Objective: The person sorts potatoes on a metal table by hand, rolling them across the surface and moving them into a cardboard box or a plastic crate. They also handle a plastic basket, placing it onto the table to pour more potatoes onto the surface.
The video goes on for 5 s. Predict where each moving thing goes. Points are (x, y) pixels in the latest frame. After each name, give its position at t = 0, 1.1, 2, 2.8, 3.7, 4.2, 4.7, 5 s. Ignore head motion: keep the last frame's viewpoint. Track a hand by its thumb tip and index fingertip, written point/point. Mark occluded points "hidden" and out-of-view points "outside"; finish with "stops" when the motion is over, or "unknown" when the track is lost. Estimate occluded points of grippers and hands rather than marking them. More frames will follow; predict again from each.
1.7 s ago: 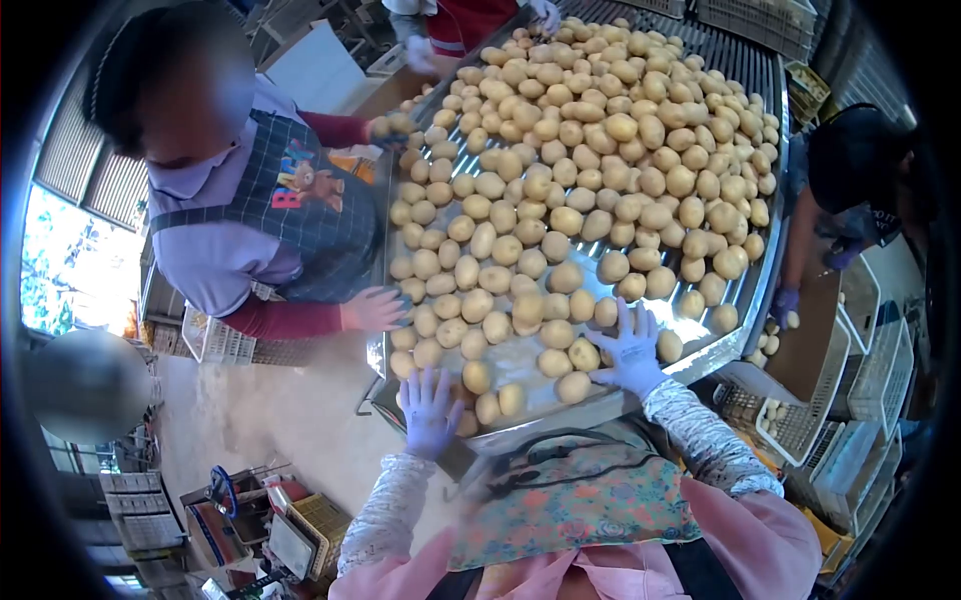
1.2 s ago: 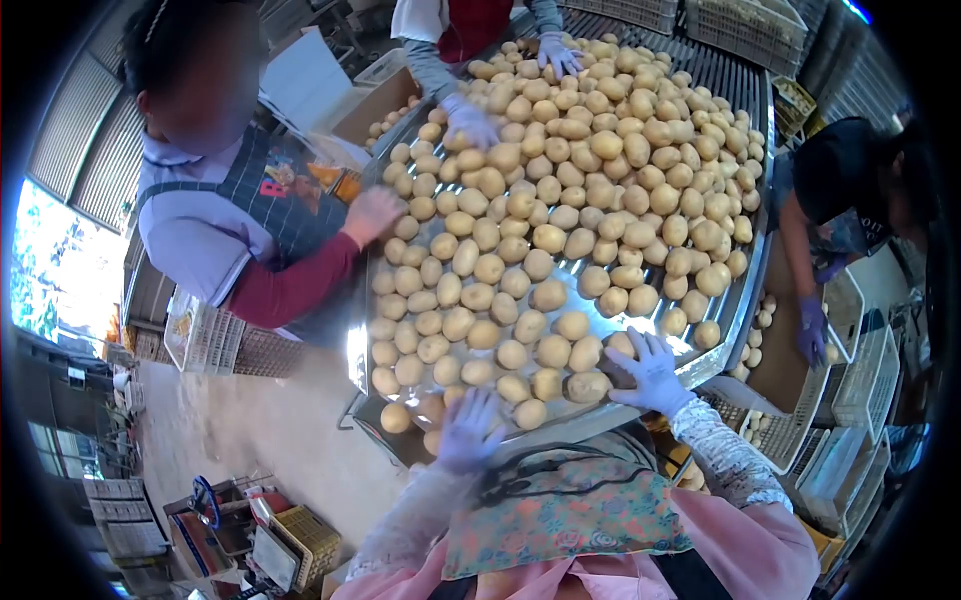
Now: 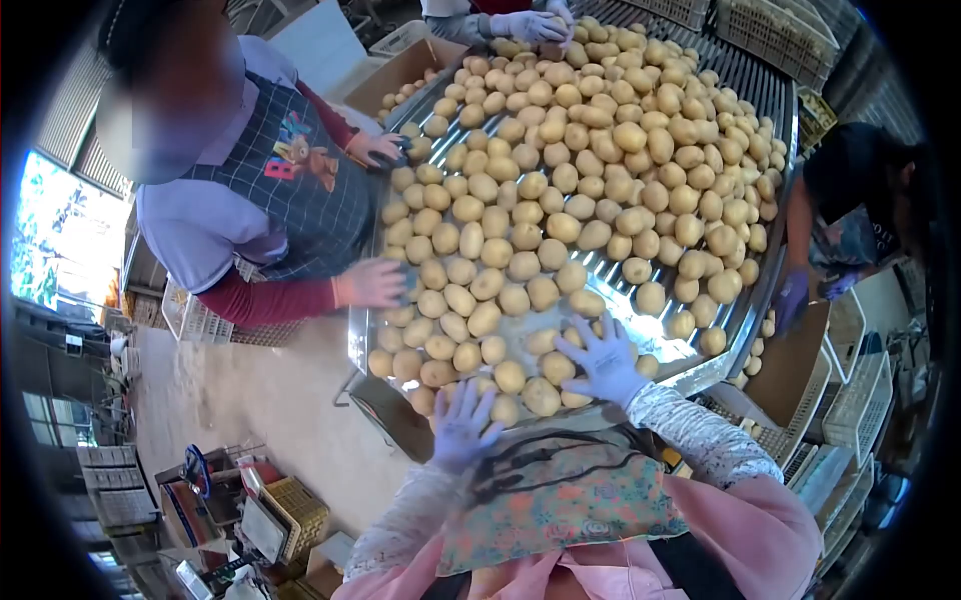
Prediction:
left hand: (499, 423)/(484, 387) (520, 393)/(497, 360) (453, 432)/(438, 400) (479, 348)/(461, 321) (465, 355)/(442, 330) (438, 427)/(432, 400) (507, 382)/(497, 349) (508, 310)/(477, 281)
right hand: (566, 384)/(556, 338) (611, 314)/(618, 295) (547, 408)/(531, 373) (596, 288)/(592, 251) (505, 422)/(486, 401) (543, 418)/(531, 358) (570, 389)/(557, 360) (590, 283)/(595, 241)

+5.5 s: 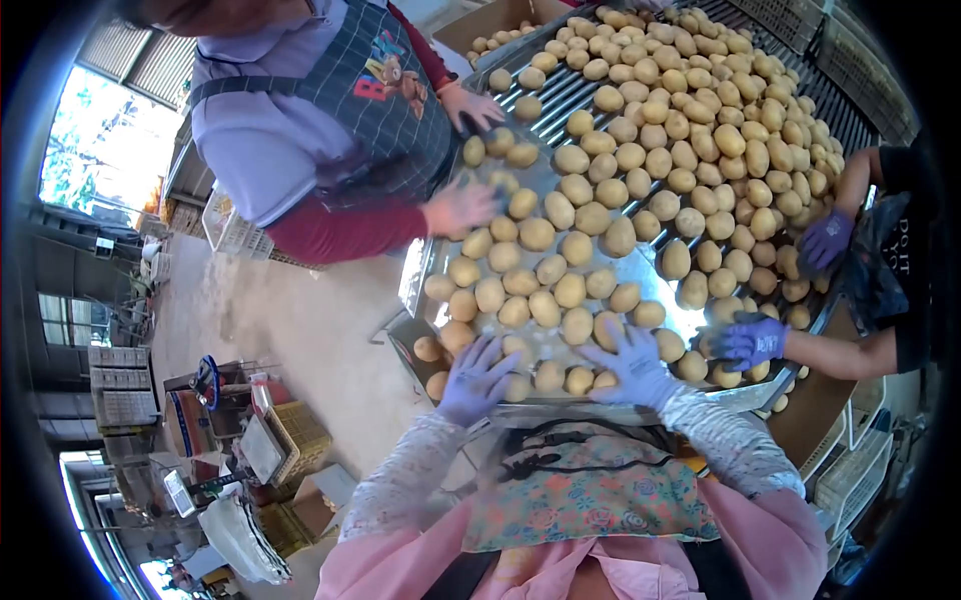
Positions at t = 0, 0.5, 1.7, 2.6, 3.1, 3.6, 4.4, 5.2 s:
left hand: (509, 381)/(511, 349) (562, 310)/(546, 281) (660, 390)/(679, 362) (500, 392)/(505, 357) (549, 343)/(544, 300) (569, 362)/(563, 317) (507, 380)/(500, 341) (502, 386)/(506, 355)
right hand: (594, 393)/(586, 347) (584, 390)/(568, 369) (703, 378)/(696, 359) (607, 391)/(604, 345) (633, 374)/(622, 357) (630, 288)/(637, 250) (645, 383)/(635, 344) (612, 387)/(603, 356)

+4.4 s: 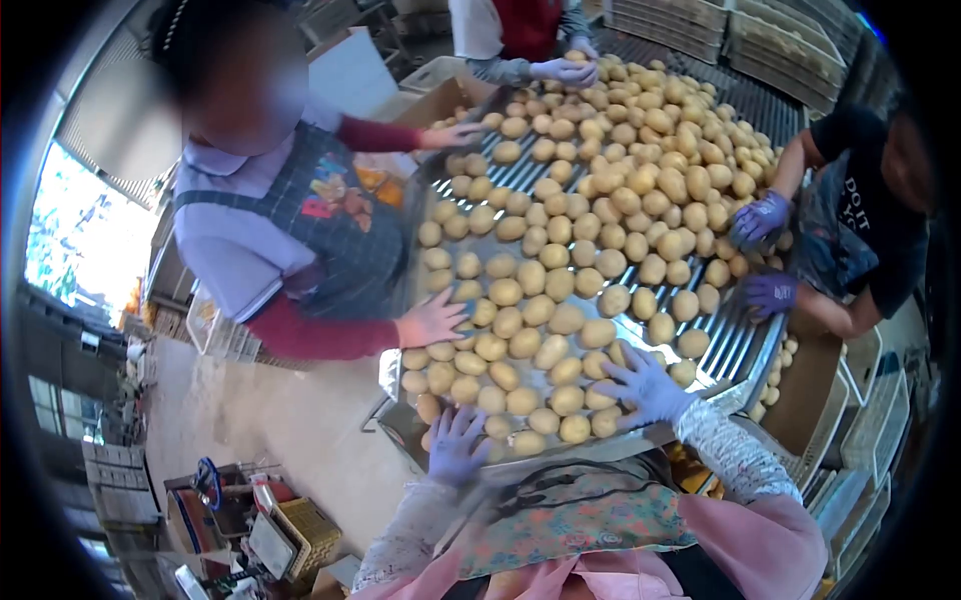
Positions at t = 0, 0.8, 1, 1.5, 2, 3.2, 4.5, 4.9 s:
left hand: (489, 445)/(475, 411) (486, 450)/(483, 423) (465, 415)/(452, 388) (510, 434)/(507, 402) (500, 374)/(477, 350) (505, 380)/(494, 349) (492, 368)/(472, 343) (489, 458)/(478, 434)
right hand: (617, 420)/(597, 387) (587, 430)/(571, 405) (535, 441)/(519, 417) (600, 430)/(578, 397) (526, 450)/(503, 435) (589, 300)/(589, 267) (513, 453)/(493, 414) (586, 435)/(571, 374)

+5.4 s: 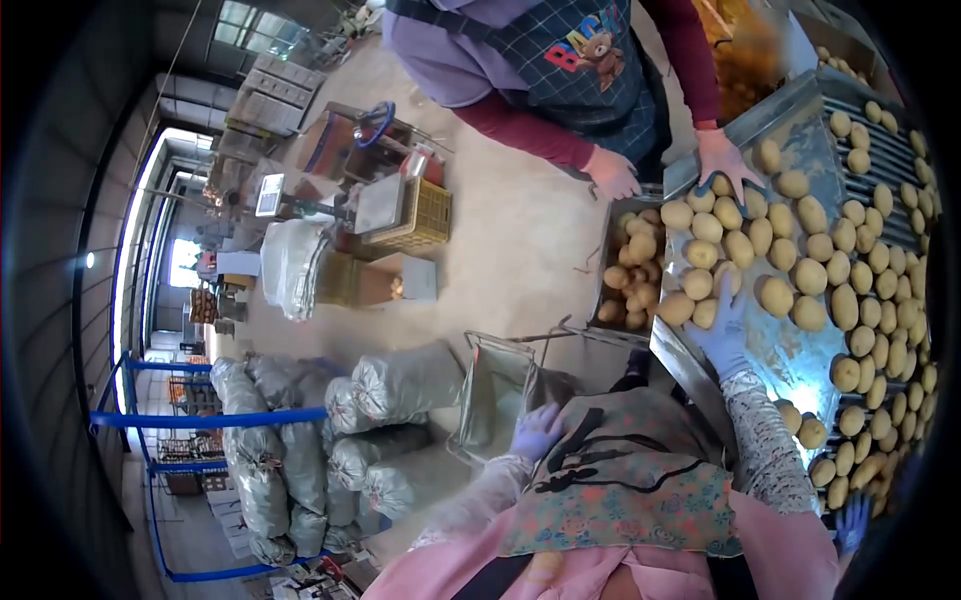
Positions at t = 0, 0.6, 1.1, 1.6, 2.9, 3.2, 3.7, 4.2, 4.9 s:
gray-green sack on a wire frame: (495, 397) (513, 388) (558, 364) (610, 328) (624, 268) (625, 268) (637, 235) stops
yellow potato: hidden hidden hidden hidden (677, 281) (685, 297) (750, 372) (761, 374) (761, 374)
left hand: (561, 420)/(556, 403) (534, 351)/(527, 339) (529, 348)/(528, 343) (611, 313)/(607, 309) (622, 359)/(617, 353) (621, 360)/(617, 356) (645, 296)/(642, 268) (711, 239)/(690, 204) (737, 255)/(746, 252)
right hand: (689, 323)/(728, 270) (654, 291)/(680, 242) (668, 284)/(670, 259) (656, 291)/(673, 254) (666, 290)/(679, 255) (675, 311)/(680, 279) (732, 383)/(747, 353) (779, 450)/(823, 452) (912, 350)/(918, 341)

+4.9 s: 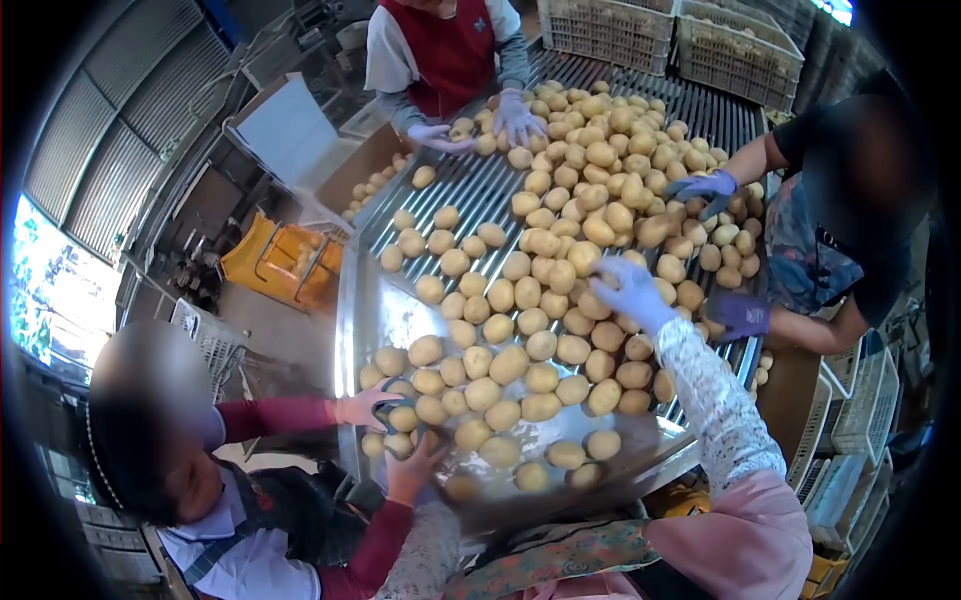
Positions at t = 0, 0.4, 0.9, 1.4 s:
left hand: (422, 461)/(433, 438) (404, 462)/(385, 455) (404, 464)/(380, 464) (405, 462)/(380, 461)
right hand: (591, 290)/(590, 271) (569, 293)/(572, 269) (590, 287)/(585, 272) (588, 304)/(593, 274)

